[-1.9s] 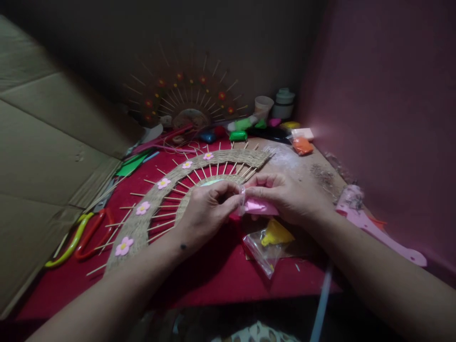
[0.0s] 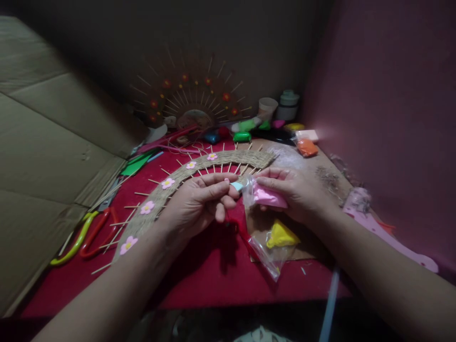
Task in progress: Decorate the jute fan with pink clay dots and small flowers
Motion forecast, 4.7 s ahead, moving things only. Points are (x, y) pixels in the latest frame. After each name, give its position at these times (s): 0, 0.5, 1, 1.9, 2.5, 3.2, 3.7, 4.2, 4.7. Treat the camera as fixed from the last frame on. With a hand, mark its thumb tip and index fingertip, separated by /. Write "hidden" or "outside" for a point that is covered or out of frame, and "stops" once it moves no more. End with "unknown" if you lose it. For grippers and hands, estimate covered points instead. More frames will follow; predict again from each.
small pink clay ball: (227, 181) hidden hidden hidden hidden hidden hidden (217, 198) hidden
left hand: (233, 185)/(237, 180) (235, 189)/(241, 183) (224, 173)/(221, 178) (213, 186)/(217, 182) (220, 197)/(220, 195) (220, 199)/(222, 193) (215, 198)/(216, 202) (215, 191)/(218, 191) (239, 204)/(241, 199)
right hand: (254, 179)/(254, 181) (255, 179)/(255, 181) (255, 179)/(258, 181) (255, 180)/(258, 183) (255, 179)/(258, 183) (255, 180)/(258, 183) (254, 180)/(256, 183) (254, 182)/(256, 183) (251, 187)/(247, 188)

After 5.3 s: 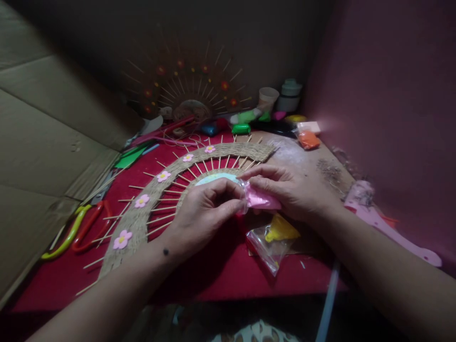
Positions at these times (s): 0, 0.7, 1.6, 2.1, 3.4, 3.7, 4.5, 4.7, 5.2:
plastic bag of pink clay: (259, 199) (255, 190) (254, 191) (255, 193) (263, 181) (264, 180) (265, 179) (265, 176) (268, 174)
left hand: (244, 202)/(245, 202) (240, 199)/(240, 200) (242, 203)/(237, 210) (242, 206)/(241, 210) (198, 165)/(198, 164) (191, 157)/(182, 171) (185, 155)/(194, 162) (175, 151)/(187, 170) (206, 172)/(208, 166)
right hand: (249, 181)/(240, 180) (248, 202)/(241, 182) (247, 201)/(243, 185) (243, 201)/(241, 190) (250, 185)/(252, 178) (252, 182)/(253, 175) (253, 178)/(254, 172) (255, 173)/(256, 168) (265, 155)/(263, 165)

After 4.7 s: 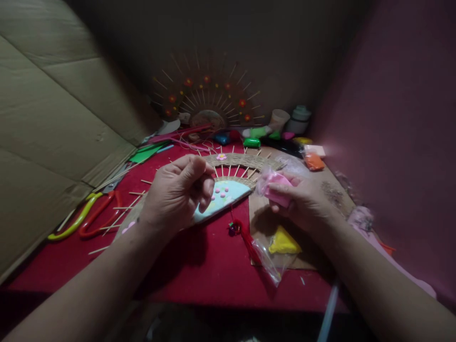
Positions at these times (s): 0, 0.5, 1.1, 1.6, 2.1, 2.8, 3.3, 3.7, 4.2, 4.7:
plastic bag of pink clay: (276, 188) (279, 187) (278, 198) stops
left hand: (209, 155)/(213, 173) (227, 177)/(230, 172) (242, 190)/(240, 195) (213, 165)/(211, 169) (214, 132)/(215, 133) (231, 130)/(231, 131) (229, 142)/(228, 142) (232, 143)/(232, 144) (238, 153)/(240, 153) (241, 159)/(242, 160)
right hand: (269, 184)/(268, 180) (279, 170)/(274, 178) (268, 182)/(270, 186) (269, 185)/(269, 187) (276, 181)/(272, 186) (268, 163)/(262, 165) (252, 160)/(244, 166) (242, 163)/(232, 162) (252, 161)/(247, 167) (255, 164)/(250, 171)

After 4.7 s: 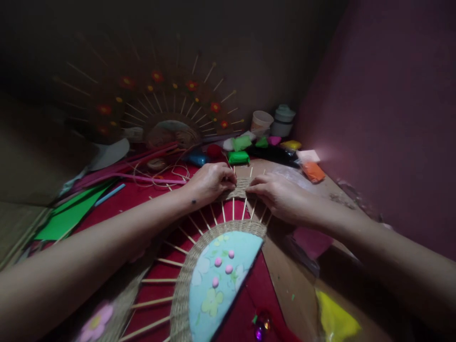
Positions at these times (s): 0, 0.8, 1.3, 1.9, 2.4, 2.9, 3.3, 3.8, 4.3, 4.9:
small pink clay ball: (231, 255) (231, 255) (231, 255) (231, 255) (231, 255) (231, 255) (231, 255) (229, 256) (237, 186) (236, 187)
left hand: (234, 186)/(236, 187) (228, 181)/(228, 186) (228, 183)/(228, 190) (231, 187)/(235, 187) (230, 191)/(235, 192) (217, 178)/(223, 179) (184, 173)/(189, 173) (183, 175)/(189, 175) stops
right hand: (256, 193)/(251, 202) (245, 192)/(237, 193) (247, 196)/(238, 190) (247, 197)/(237, 191) (250, 198)/(236, 193) (252, 195)/(239, 194) (251, 230)/(246, 237) (233, 248)/(234, 253) (241, 186)/(239, 188) (243, 188)/(235, 191)

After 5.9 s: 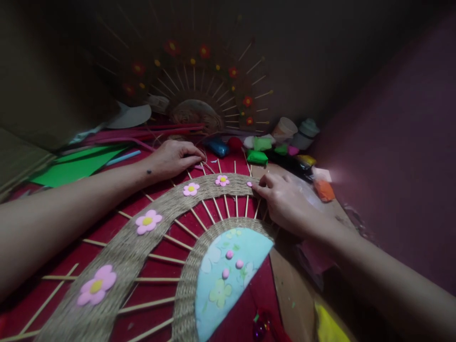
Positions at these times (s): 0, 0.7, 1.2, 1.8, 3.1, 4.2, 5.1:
small pink clay ball: (239, 264) (239, 264) (239, 264) (239, 254) (253, 184) stops
small pink clay ball: (229, 255) (229, 255) (229, 255) (229, 255) (229, 255) (229, 255) (258, 182)
right hand: (264, 196)/(251, 192) (263, 190)/(253, 194) (259, 209)/(255, 215) (245, 264)/(244, 272) (258, 183)/(252, 188) (270, 189)/(257, 191) (247, 222)/(241, 224)

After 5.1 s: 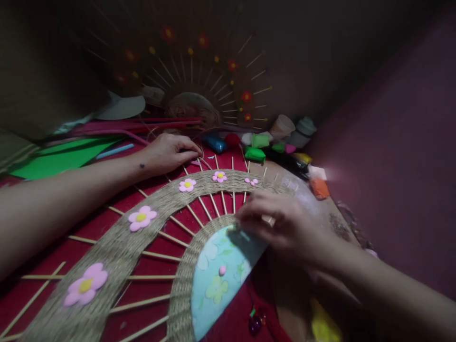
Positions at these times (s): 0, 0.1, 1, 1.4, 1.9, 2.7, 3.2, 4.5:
small pink clay ball: (222, 271) (222, 271) (222, 271) (222, 271) (222, 271) (223, 264) (253, 173) (247, 176)
right hand: (245, 218)/(239, 220) (260, 178)/(257, 178) (261, 178)/(248, 178) (264, 183)/(248, 181) (271, 180)/(253, 175) (238, 271)/(239, 284) (257, 173)/(256, 174) (256, 179)/(244, 178)

